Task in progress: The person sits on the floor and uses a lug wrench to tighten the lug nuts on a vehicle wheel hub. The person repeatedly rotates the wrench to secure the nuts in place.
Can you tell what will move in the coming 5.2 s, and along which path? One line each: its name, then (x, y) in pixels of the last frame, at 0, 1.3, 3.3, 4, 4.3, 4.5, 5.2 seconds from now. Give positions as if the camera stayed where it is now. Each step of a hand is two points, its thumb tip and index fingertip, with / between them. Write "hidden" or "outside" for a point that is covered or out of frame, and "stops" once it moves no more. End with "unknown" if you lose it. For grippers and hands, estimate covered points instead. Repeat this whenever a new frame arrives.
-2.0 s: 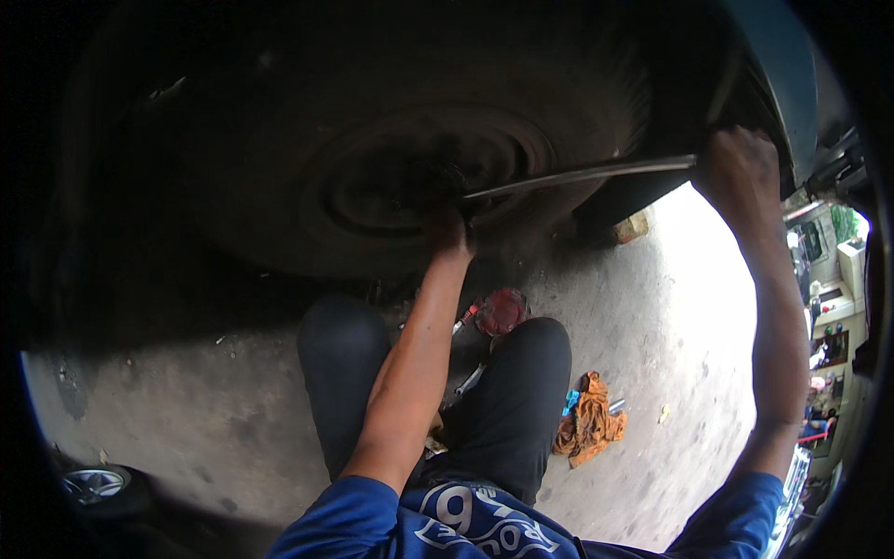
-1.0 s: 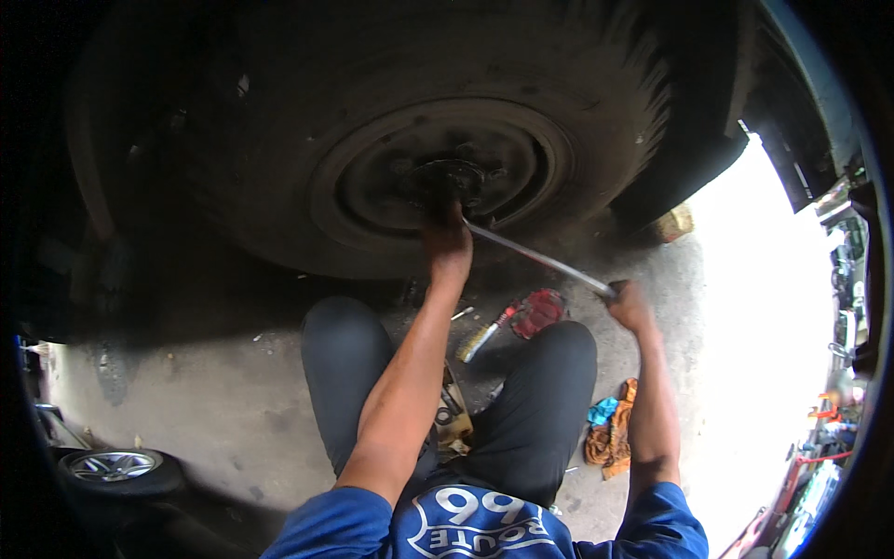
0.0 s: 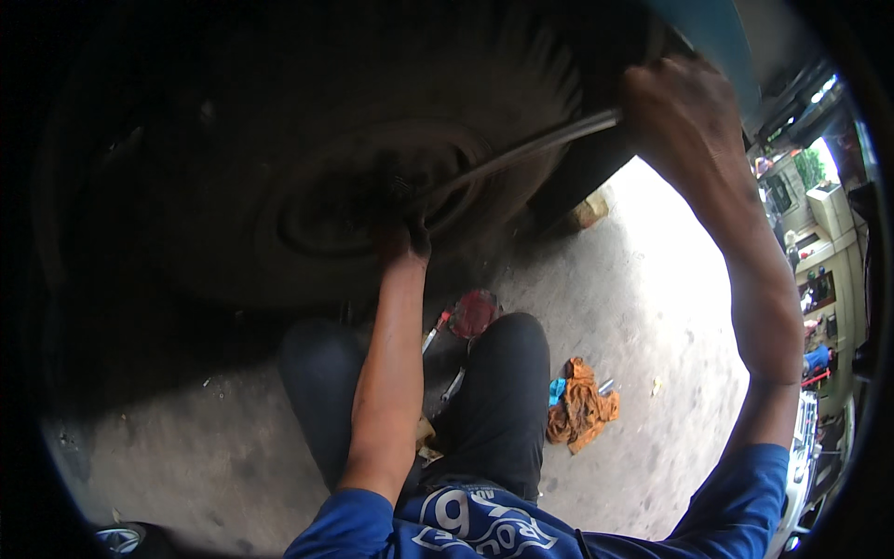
long chrome lug wrench: (524, 151) (520, 214) (432, 270) (531, 162) (483, 145) (451, 135) (511, 163)
left hand: (374, 185)/(383, 172) (377, 201)/(376, 189) (392, 215)/(376, 211) (382, 201)/(386, 187) (377, 187)/(384, 175) (374, 183)/(381, 173) (365, 190)/(370, 180)
right hand: (644, 97)/(633, 95) (633, 216)/(633, 211) (455, 310)/(457, 305) (647, 144)/(641, 114) (521, 75)/(500, 43) (565, 69)/(571, 61) (593, 148)/(607, 153)

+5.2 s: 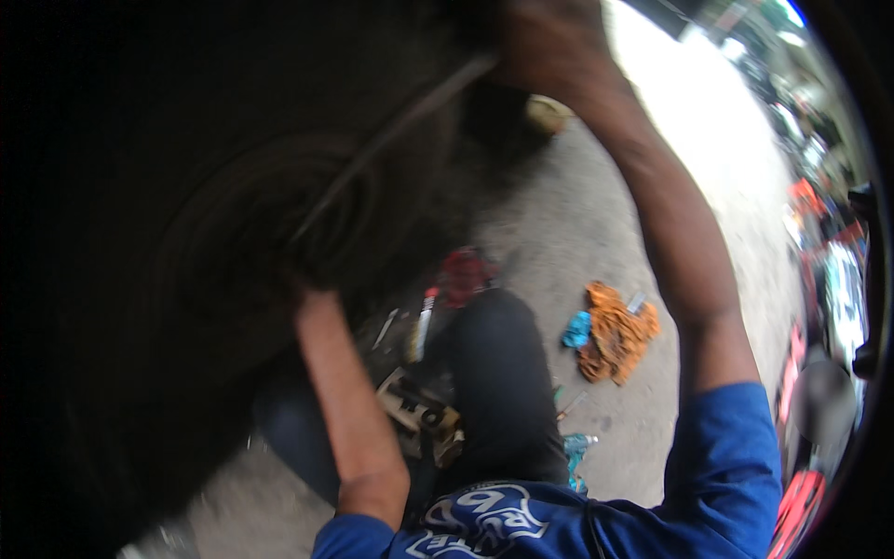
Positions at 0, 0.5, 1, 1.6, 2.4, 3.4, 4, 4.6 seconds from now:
long chrome lug wrench: (391, 129) (395, 186) (388, 185) (370, 224) (359, 241) (385, 249) (415, 241) (370, 235)
left hand: (265, 236)/(268, 220) (272, 240)/(277, 226) (254, 232)/(266, 220) (260, 246)/(264, 238) (410, 190)/(413, 190) (326, 248)/(328, 232) (287, 280)/(293, 263) (272, 266)/(282, 247)
right hand: (487, 57)/(511, 55) (503, 125)/(514, 107) (496, 139)/(492, 123) (469, 184)/(459, 175) (454, 202)/(449, 195) (462, 254)/(465, 243) (549, 210)/(516, 190) (509, 187)/(427, 172)

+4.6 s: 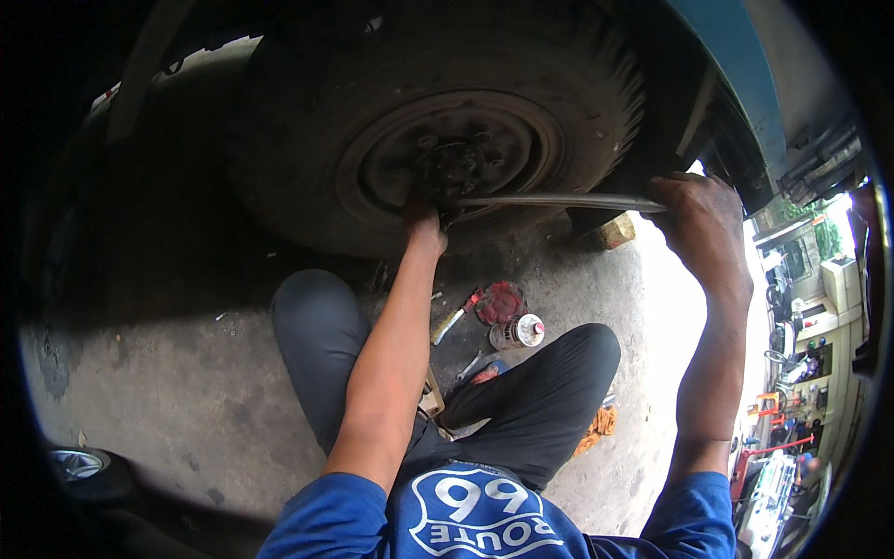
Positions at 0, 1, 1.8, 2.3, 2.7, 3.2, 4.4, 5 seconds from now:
long chrome lug wrench: (559, 201) (556, 192) (565, 184) (479, 239) (457, 262) (425, 276) (358, 277) (506, 110)
left hand: (423, 179)/(432, 175) (442, 198)/(451, 198) (431, 193)/(437, 189) (429, 203)/(428, 205) (444, 215)/(433, 209) (433, 230)/(413, 226) (307, 330)/(323, 327) (503, 131)/(497, 117)
right hand: (672, 209)/(651, 186) (622, 164)/(607, 145) (650, 152)/(666, 140) (506, 240)/(500, 236) (469, 278)/(468, 283) (419, 310)/(428, 318) (342, 292)/(336, 300) (616, 177)/(643, 170)

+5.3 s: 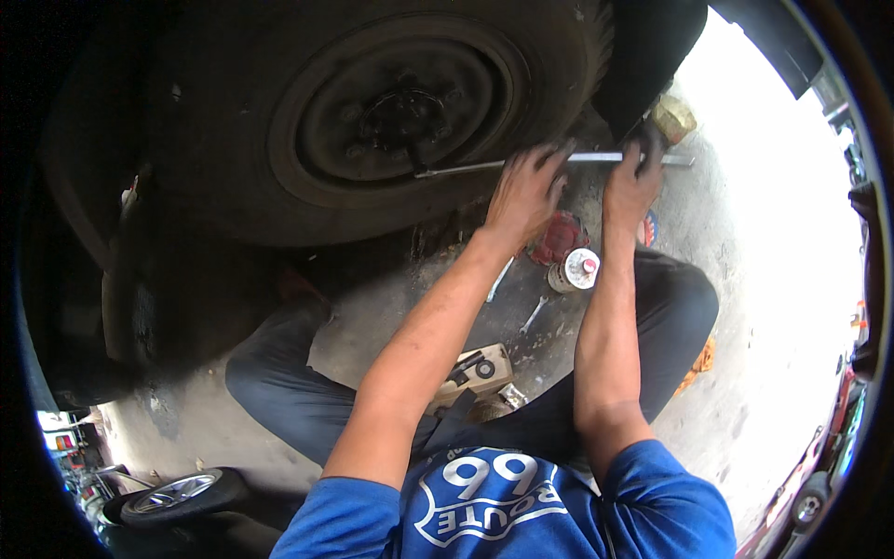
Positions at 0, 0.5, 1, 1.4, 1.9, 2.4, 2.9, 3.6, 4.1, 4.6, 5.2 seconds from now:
long chrome lug wrench: (559, 158) (438, 240) (297, 195) (554, 115) (442, 234) (312, 238) (590, 144) (398, 246) (318, 97) (607, 120) (419, 241)
left hand: (560, 179)/(563, 146) (415, 304)/(433, 309) (218, 220)/(208, 206) (533, 148)/(533, 103) (392, 284)/(390, 283) (208, 300)/(211, 288) (584, 176)/(585, 123) (368, 314)/(399, 314) (294, 121)/(298, 75) (650, 157)/(627, 116) (393, 312)/(416, 324)
right hand: (626, 145)/(643, 130) (449, 268)/(444, 283) (347, 214)/(344, 189) (586, 99)/(613, 77) (461, 267)/(468, 269) (338, 244)/(343, 235) (664, 120)/(685, 99) (403, 268)/(389, 292) (411, 152)/(425, 92) (580, 118)/(629, 117) (422, 267)/(428, 272)

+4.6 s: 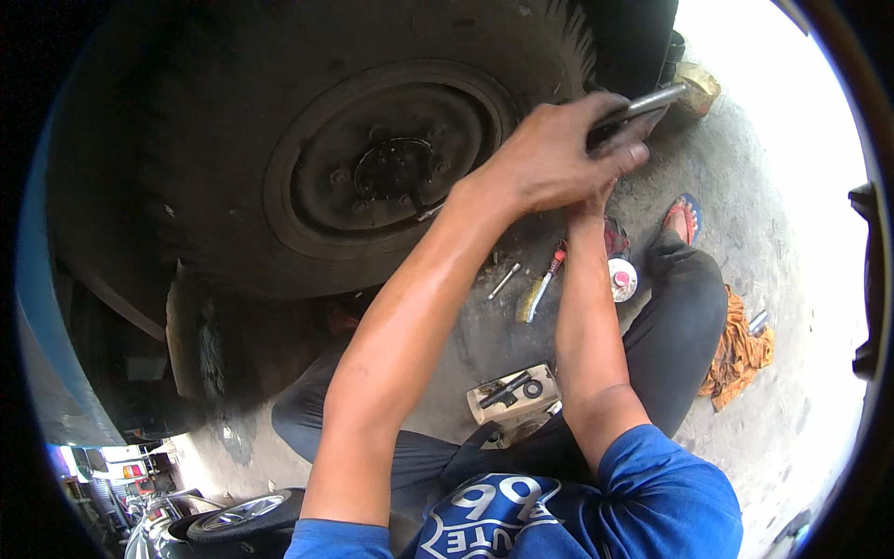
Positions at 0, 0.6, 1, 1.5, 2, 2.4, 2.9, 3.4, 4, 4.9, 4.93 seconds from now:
long chrome lug wrench: (594, 123) (456, 268) (342, 292) (528, 122) (483, 218) (483, 227) (480, 229) (481, 226) (473, 257) (421, 279) (413, 283)
short steel socket extension bar: (504, 281) (504, 281) (504, 281) (504, 281) (504, 281) (504, 281) (502, 285) (501, 367) hidden hidden hidden
left hand: (641, 164)/(614, 113) (437, 342)/(462, 350) (264, 348)/(275, 334) (545, 156)/(526, 110) (473, 308)/(456, 292) (551, 287)/(533, 262) (559, 290)/(542, 269) (556, 359)/(544, 343) (528, 309)/(512, 306) (438, 328)/(423, 320) (421, 330)/(405, 320)
right hand: (568, 125)/(625, 108) (461, 293)/(470, 297) (362, 295)/(369, 302) (568, 111)/(584, 73) (505, 256)/(523, 220) (507, 240)/(512, 218) (501, 235)/(509, 216) (488, 234)/(501, 214) (430, 238)/(433, 211) (424, 223)/(413, 228) (424, 223)/(411, 228)

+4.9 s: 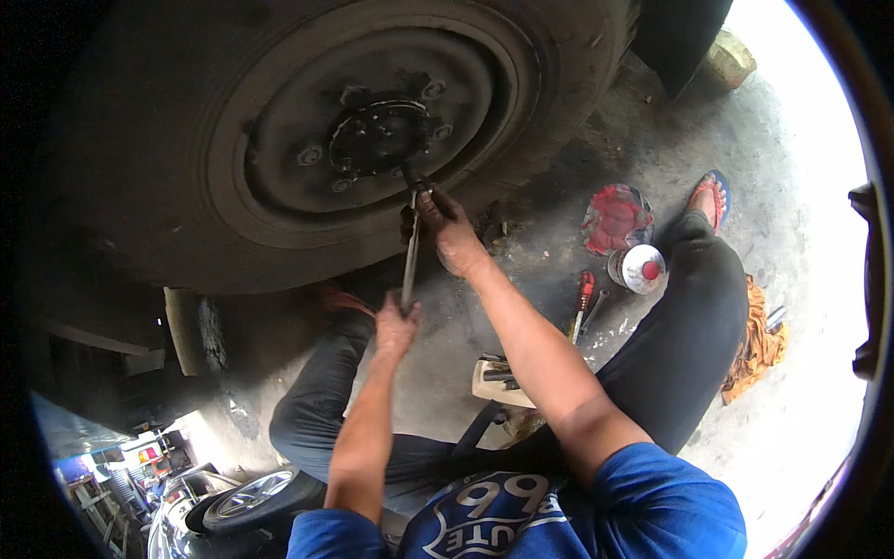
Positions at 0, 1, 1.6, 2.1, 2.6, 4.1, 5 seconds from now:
long chrome lug wrench: (411, 259) (530, 153) (450, 228) (385, 264) (243, 249) (378, 290) (524, 143)
left hand: (421, 306)/(404, 294) (438, 215)/(410, 194) (415, 209)/(410, 198) (330, 301)/(326, 294) (230, 258)/(233, 239) (375, 397)/(352, 392) (405, 202)/(382, 188)
right hand: (421, 194)/(406, 199) (566, 133)/(588, 119) (451, 248)/(467, 241) (374, 257)/(369, 271) (352, 230)/(372, 191) (372, 273)/(361, 303) (552, 122)/(551, 113)

